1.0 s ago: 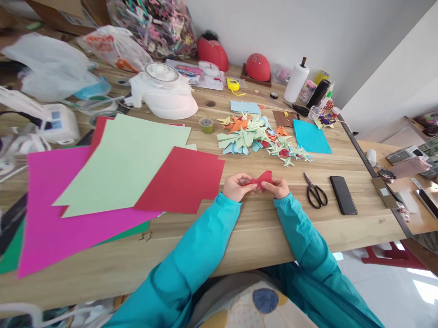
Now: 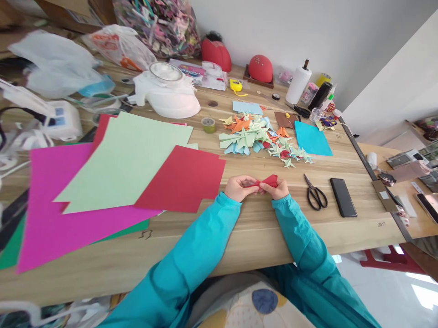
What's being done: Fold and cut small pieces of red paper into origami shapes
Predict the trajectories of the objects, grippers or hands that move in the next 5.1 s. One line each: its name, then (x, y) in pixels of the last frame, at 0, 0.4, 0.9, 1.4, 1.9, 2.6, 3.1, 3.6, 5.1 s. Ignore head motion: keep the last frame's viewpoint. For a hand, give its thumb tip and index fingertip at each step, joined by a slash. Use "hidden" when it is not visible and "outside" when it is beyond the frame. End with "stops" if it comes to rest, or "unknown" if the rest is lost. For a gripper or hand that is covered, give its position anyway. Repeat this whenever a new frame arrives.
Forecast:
small folded red paper: (268, 181) (269, 182) (264, 183) (266, 182) (268, 180) (268, 179) (270, 178) (270, 178) (248, 181)
left hand: (262, 189)/(257, 183) (264, 188)/(258, 183) (258, 188)/(252, 184) (259, 189)/(253, 186) (259, 185)/(256, 181) (259, 184)/(253, 176) (255, 178)/(253, 176) (258, 180)/(257, 177) (259, 185)/(259, 180)
right hand: (260, 184)/(260, 187) (259, 184)/(261, 186) (263, 180)/(257, 189) (258, 188)/(258, 187) (261, 183)/(261, 184) (263, 182)/(264, 182) (264, 181)/(264, 181) (265, 178)/(264, 177) (260, 186)/(260, 183)

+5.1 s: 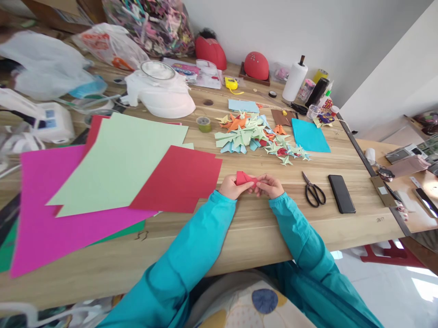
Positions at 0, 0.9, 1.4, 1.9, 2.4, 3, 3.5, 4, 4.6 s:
small folded red paper: (245, 179) (247, 183) (248, 185) (253, 190) (248, 201) (254, 185) (254, 187) (254, 186) (249, 197)
left hand: (256, 183)/(256, 178) (256, 184)/(256, 181) (257, 186)/(258, 182) (245, 182)/(259, 182) (262, 197)/(262, 195) (261, 188)/(260, 190) (261, 188)/(259, 194) (262, 187)/(261, 189) (261, 183)/(262, 191)
right hand: (257, 184)/(258, 181) (258, 185)/(259, 182) (261, 185)/(262, 183) (265, 186)/(266, 185) (260, 193)/(258, 191) (260, 188)/(257, 184) (259, 188)/(256, 186) (265, 179)/(258, 184) (263, 181)/(260, 184)

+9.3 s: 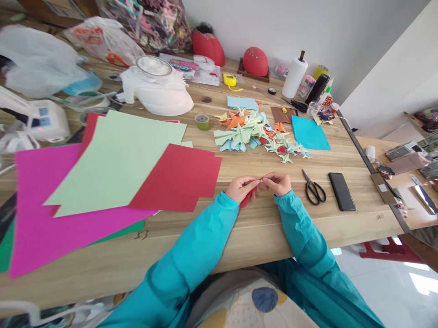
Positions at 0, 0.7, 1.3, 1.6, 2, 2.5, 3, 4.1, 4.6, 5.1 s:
small folded red paper: (248, 196) (248, 197) (247, 199) (247, 199) (245, 200) (255, 183) stops
left hand: (261, 182)/(261, 184) (261, 183)/(262, 184) (262, 184)/(260, 192) (262, 184)/(259, 192) (258, 184)/(258, 191) (249, 185)/(253, 184) (253, 188)/(254, 184) stops
right hand: (261, 179)/(262, 180) (262, 183)/(263, 182) (260, 183)/(262, 183) (261, 184)/(260, 180) (259, 184)/(257, 181) (256, 185)/(251, 184) (255, 186)/(252, 185) stops

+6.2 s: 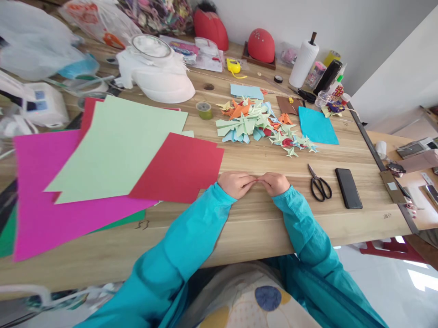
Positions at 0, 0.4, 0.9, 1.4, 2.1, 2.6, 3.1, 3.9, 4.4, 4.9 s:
small folded red paper: (257, 179) (249, 178) (249, 180) (253, 181) (251, 181) (248, 180) (247, 180) (250, 179) (247, 183) (248, 182)
left hand: (255, 183)/(258, 180) (253, 180)/(257, 174) (255, 183)/(256, 176) (255, 184)/(257, 183) (255, 181)/(258, 178) (256, 182)/(256, 182) (257, 189)/(258, 173) (253, 189)/(257, 167) (255, 183)/(256, 180) (254, 181)/(256, 176)

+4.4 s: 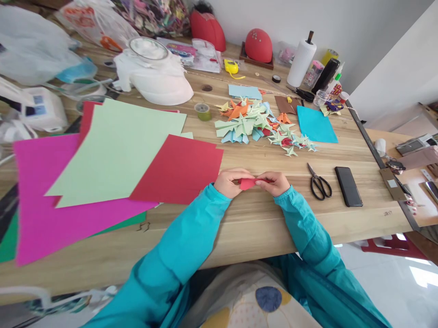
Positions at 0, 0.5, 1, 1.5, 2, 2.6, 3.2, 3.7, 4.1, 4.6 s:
left hand: (255, 183)/(256, 180) (254, 181)/(255, 176) (254, 181)/(254, 171) (251, 178)/(256, 174) (255, 181)/(255, 174) (256, 181)/(253, 179) (254, 178)/(254, 177) (257, 182)/(256, 177) (257, 180)/(256, 178) (257, 181)/(255, 182)

